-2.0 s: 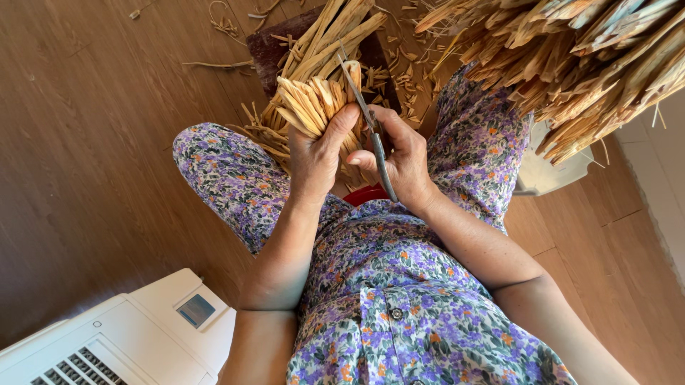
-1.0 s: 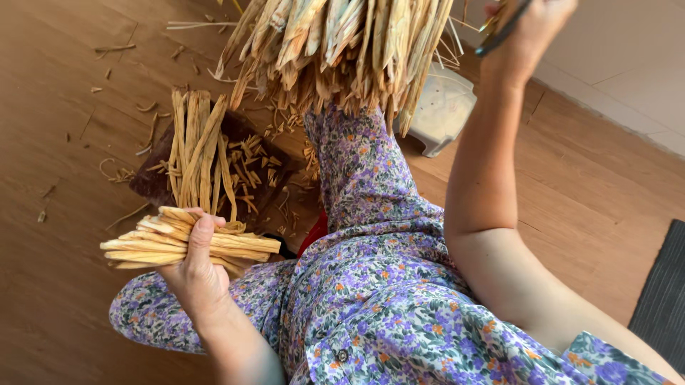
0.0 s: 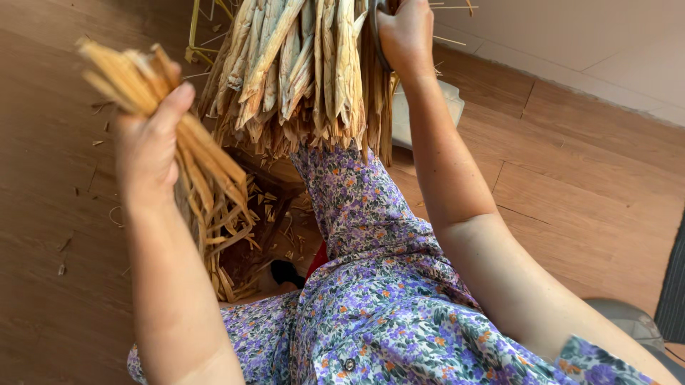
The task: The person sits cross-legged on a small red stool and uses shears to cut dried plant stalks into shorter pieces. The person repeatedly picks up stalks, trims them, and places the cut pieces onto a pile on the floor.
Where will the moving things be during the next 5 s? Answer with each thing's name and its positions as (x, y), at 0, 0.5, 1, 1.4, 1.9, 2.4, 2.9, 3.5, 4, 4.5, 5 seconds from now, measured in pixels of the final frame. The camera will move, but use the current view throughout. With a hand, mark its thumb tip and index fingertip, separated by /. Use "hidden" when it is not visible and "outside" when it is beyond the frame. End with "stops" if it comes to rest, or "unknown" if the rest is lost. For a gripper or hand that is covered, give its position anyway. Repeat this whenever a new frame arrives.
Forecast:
metal shears: (379, 30) outside outside outside (508, 3) (269, 186) (286, 119) (372, 211) (379, 197) (378, 170) (361, 189)
small bunch of dried stalks: (177, 139) (249, 98) (219, 106) (200, 197) (216, 265) (263, 248) (267, 213) (284, 251) (269, 255) (225, 283) (228, 277)
large bundle of dried stalks: (305, 59) (305, 40) (237, 65) (197, 162) stops
left hand: (189, 90)/(173, 68) (269, 57)/(261, 45) (224, 72)/(223, 65) (211, 175)/(198, 156) (231, 238)/(211, 239) (278, 257)/(213, 238) (291, 266)/(237, 242) (183, 247)/(194, 221) (100, 297)/(103, 282) (41, 369)/(33, 351) (61, 361)/(49, 343)
right hand: (375, 3)/(387, 1) outside outside outside outside (282, 251)/(256, 205) (274, 195)/(269, 155) (321, 261)/(300, 233) (333, 265)/(314, 228) (339, 248)/(318, 211) (323, 258)/(307, 226)

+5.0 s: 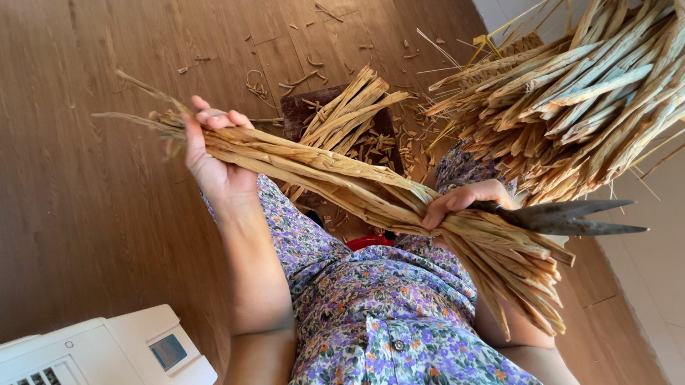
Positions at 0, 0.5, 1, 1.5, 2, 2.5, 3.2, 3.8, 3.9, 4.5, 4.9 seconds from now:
metal shears: (530, 218) (449, 213) (449, 169) (447, 149) (432, 152) (427, 159) (447, 158) (426, 184) (411, 179) (405, 181) (455, 152)
small bunch of dried stalks: (348, 182) (294, 180) (248, 173) (276, 172) (288, 172) (288, 180) (302, 198) (303, 204) (305, 204) (307, 207) (272, 202)
left hand: (185, 118)/(194, 101) (144, 120)/(156, 105) (143, 114)/(161, 101) (277, 124)/(293, 128) (304, 145)/(315, 146) (306, 157)/(315, 154) (323, 196)/(325, 192) (322, 200)/(320, 192) (326, 200)/(324, 189) (322, 208)/(321, 192) (274, 212)/(292, 196)
right hand: (436, 235)/(458, 204) (413, 242)/(411, 212) (425, 212)/(416, 173) (428, 168)/(430, 150) (415, 175)/(418, 143) (410, 187)/(414, 143) (424, 193)/(438, 142) (414, 223)/(422, 173) (401, 221)/(414, 172) (395, 213)/(404, 182) (438, 177)/(432, 155)

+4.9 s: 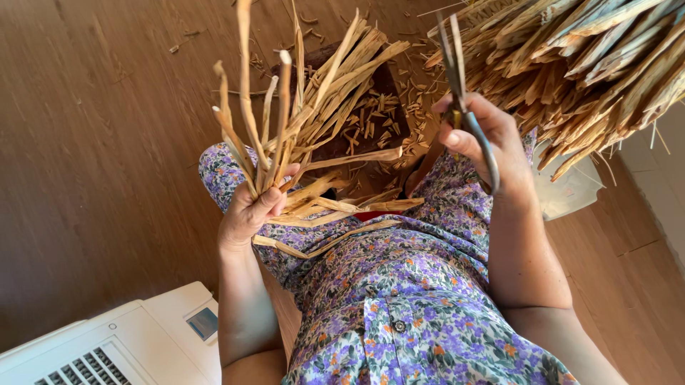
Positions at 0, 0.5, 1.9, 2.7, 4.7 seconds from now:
metal shears: (461, 107) (418, 137) (450, 104) (372, 132) hidden
small bunch of dried stalks: (273, 182) (265, 206) (277, 203) (252, 140) (592, 53)
left hand: (276, 192)/(293, 173) (258, 221)/(285, 204) (259, 229)/(280, 221) (256, 137)/(280, 134) (469, 122)/(475, 33)
right hand: (443, 138)/(437, 112) (409, 161)/(398, 140) (439, 141)/(426, 102) (360, 179)/(359, 132) unknown

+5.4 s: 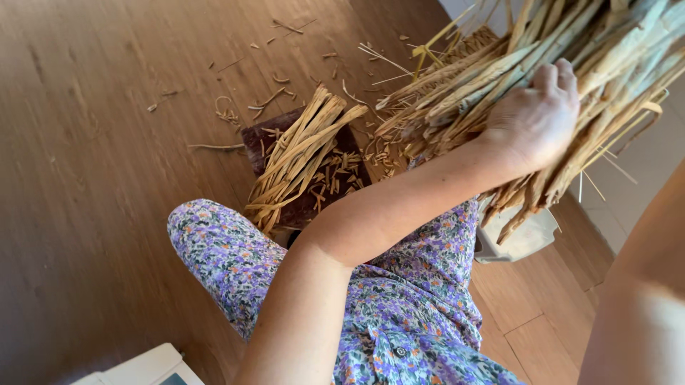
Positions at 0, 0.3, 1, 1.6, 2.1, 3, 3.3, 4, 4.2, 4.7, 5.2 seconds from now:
metal shears: hidden (633, 14) (537, 96) (439, 179) (360, 193) stops
small bunch of dried stalks: (589, 91) (571, 74) hidden hidden hidden hidden hidden hidden hidden hidden hidden
left hand: (558, 106)/(557, 56) (568, 128)/(559, 77) (491, 145)/(488, 104) (339, 209)/(339, 203) stops
right hand: (631, 22)/outside (616, 15)/outside unknown

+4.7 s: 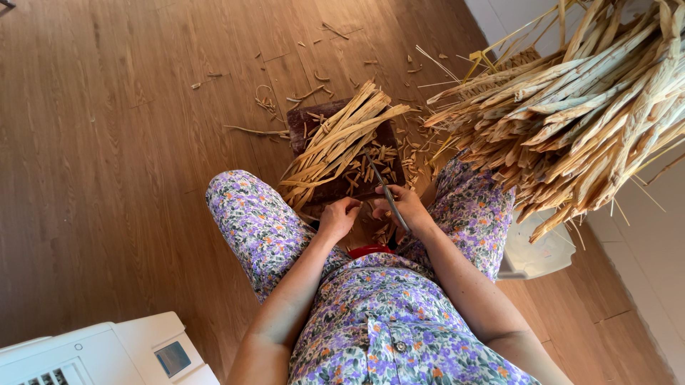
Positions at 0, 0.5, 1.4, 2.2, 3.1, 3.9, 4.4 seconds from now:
metal shears: (387, 192) (387, 192) (387, 193) (386, 193) (399, 185) (397, 189) (398, 180)
single long dried stalk: hidden hidden hidden hidden hidden (347, 131) (381, 112)
left hand: (361, 205)/(361, 200) (361, 206)/(361, 201) (361, 206)/(361, 201) (361, 206)/(361, 201) (316, 163)/(317, 159) (347, 128)/(344, 126) (350, 133)/(348, 124)
right hand: (377, 200)/(377, 191) (377, 201)/(377, 191) (377, 201)/(377, 191) (376, 201)/(376, 191) (387, 197)/(390, 187) (386, 196)/(388, 187) (385, 190)/(389, 176)

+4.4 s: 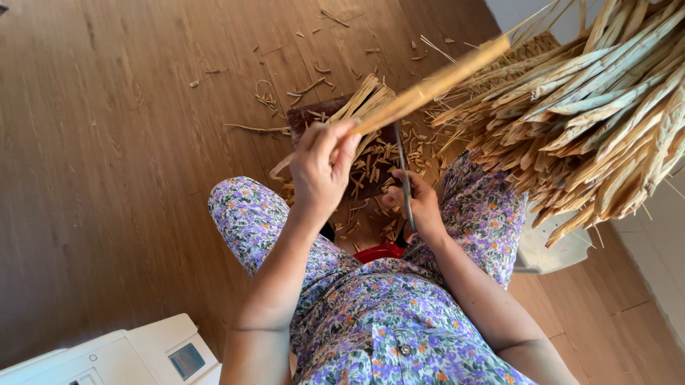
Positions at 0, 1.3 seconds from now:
metal shears: (405, 178) (493, 156)
single long dried stalk: (385, 112) (382, 213)
left hand: (353, 135)/(351, 126) (372, 220)/(375, 217)
right hand: (392, 188)/(395, 173) (457, 159)/(460, 150)

